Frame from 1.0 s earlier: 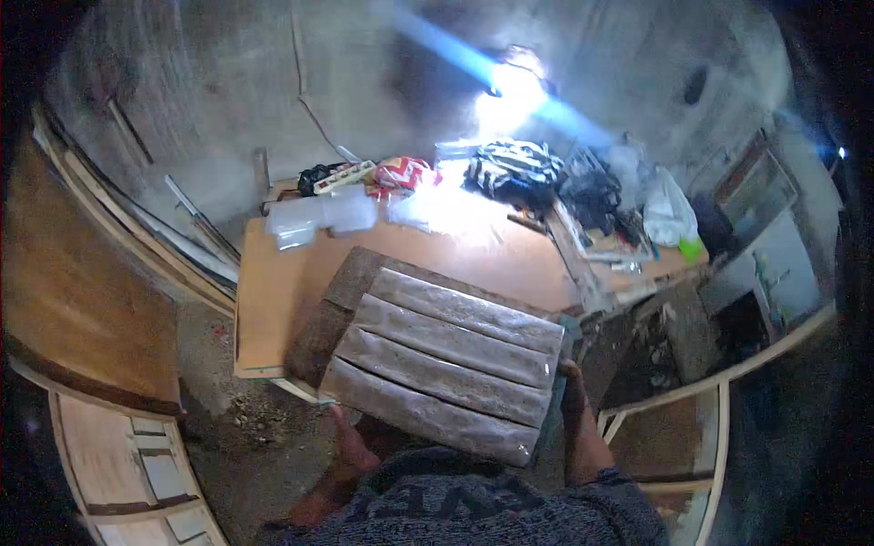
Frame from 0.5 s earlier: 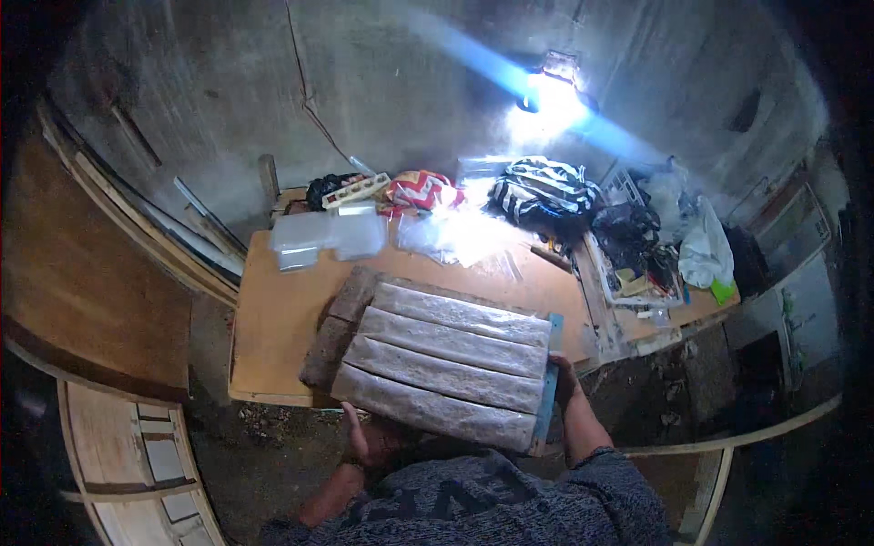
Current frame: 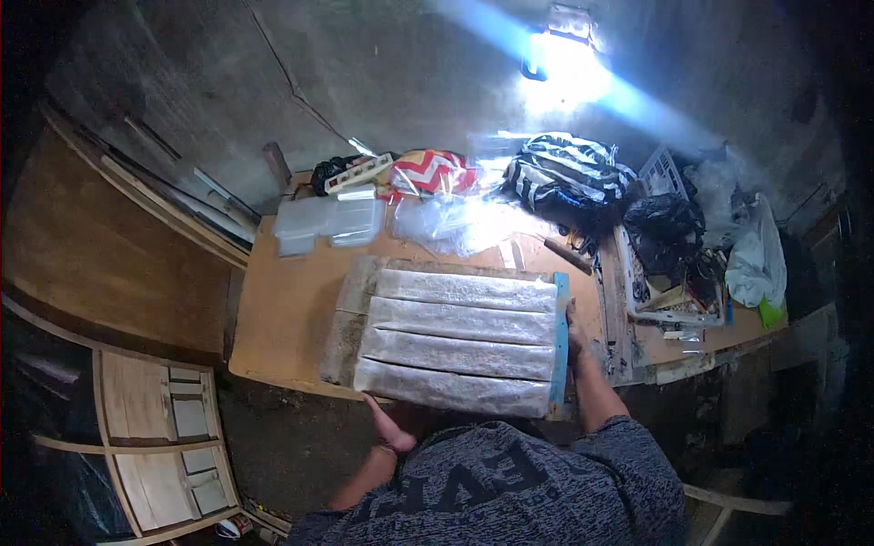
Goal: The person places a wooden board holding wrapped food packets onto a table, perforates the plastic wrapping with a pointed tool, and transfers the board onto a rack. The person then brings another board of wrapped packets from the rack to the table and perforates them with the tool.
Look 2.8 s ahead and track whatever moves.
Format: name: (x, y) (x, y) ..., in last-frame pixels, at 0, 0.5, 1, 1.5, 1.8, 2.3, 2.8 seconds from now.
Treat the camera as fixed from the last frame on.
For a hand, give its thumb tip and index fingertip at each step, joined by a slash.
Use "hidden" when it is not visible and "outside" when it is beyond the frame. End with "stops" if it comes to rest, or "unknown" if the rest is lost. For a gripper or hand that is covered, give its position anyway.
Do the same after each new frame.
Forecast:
pointed tool with wooden handle: (568, 255) (568, 255) (567, 257) (583, 266) (585, 284) (444, 373) (501, 370)
left hand: (359, 390)/(413, 370) (392, 374)/(440, 354) (396, 369)/(443, 354) (376, 369)/(419, 362) (350, 385)/(376, 384) (347, 418)/(354, 412) (415, 437)/(409, 417)
right hand: (564, 300)/(544, 304) (571, 273)/(563, 294) (584, 252)/(592, 247) (579, 273)/(586, 269) (567, 305)/(555, 298) (373, 413)/(373, 399) (466, 421)/(478, 409)

